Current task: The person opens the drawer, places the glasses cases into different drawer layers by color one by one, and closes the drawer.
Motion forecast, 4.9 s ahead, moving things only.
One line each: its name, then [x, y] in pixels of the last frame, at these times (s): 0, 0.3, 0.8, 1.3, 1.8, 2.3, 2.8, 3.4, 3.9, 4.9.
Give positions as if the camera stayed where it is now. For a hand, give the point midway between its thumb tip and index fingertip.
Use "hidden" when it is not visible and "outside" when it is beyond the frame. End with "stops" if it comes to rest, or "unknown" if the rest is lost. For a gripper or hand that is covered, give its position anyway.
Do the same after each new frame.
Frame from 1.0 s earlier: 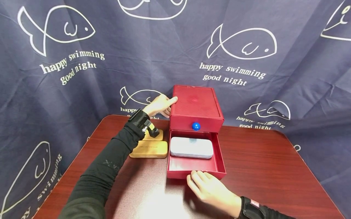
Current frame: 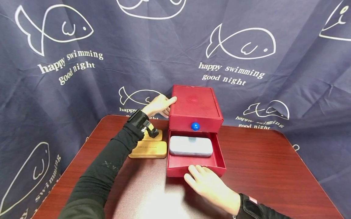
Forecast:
red drawer with blue knob: [195, 161] [195, 158] [194, 152] [194, 150] [194, 147] [194, 144] [193, 142] [193, 140] [193, 138] [193, 136]
pale blue glasses case: [191, 146] [191, 143] [190, 138] [189, 136] [190, 135] [190, 134] [190, 133] hidden hidden hidden
right hand: [189, 179] [189, 173] [186, 166] [185, 163] [186, 159] [185, 154] [184, 150] [185, 147] [185, 144] [186, 142]

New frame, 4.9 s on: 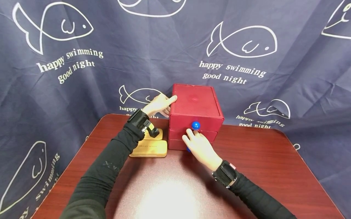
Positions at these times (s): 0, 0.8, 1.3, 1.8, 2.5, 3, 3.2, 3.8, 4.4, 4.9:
red drawer with blue knob: [191, 145] [191, 145] [191, 145] [191, 145] [191, 146] [191, 146] [191, 146] [191, 150] [191, 157] [191, 161]
right hand: [186, 141] [188, 144] [185, 149] [184, 153] [185, 150] [183, 149] [183, 149] [182, 159] [183, 173] [184, 184]

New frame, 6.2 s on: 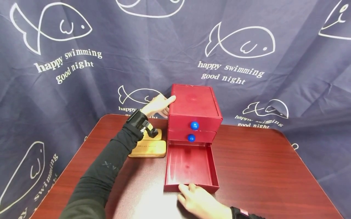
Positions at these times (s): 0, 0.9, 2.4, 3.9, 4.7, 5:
left hand: [172, 104] [172, 104] [159, 107] [150, 150] [140, 151] [140, 157]
right hand: [179, 197] [183, 189] [213, 100] stops

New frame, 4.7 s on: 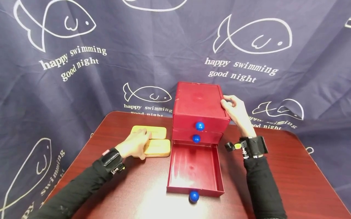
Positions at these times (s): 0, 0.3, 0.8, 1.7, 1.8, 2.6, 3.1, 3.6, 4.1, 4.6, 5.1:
yellow glasses case: [152, 148] [152, 149] [152, 149] [153, 149] [152, 149] [151, 146] [165, 148] [172, 151] [176, 154] [185, 155] [192, 157]
left hand: [144, 150] [144, 156] [143, 158] [144, 155] [144, 155] [144, 149] [156, 154] [164, 153] [170, 158] [179, 159] [186, 161]

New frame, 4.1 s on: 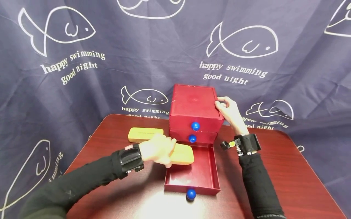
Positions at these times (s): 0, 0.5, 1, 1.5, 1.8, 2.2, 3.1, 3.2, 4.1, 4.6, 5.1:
yellow glasses case: [173, 153] [182, 154] [188, 156] stops
left hand: [167, 157] [176, 158] [182, 160] [184, 161] [184, 160] [184, 162] [182, 163] stops

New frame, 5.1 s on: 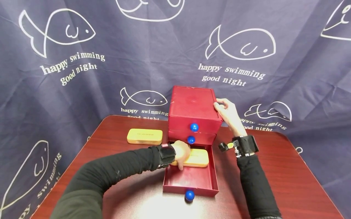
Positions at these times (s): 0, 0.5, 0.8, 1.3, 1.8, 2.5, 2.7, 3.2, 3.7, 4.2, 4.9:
left hand: [179, 165] [182, 163] [182, 161] [179, 155] [168, 146] [150, 133] [147, 131] [145, 134] [142, 138] [141, 137] [139, 141]

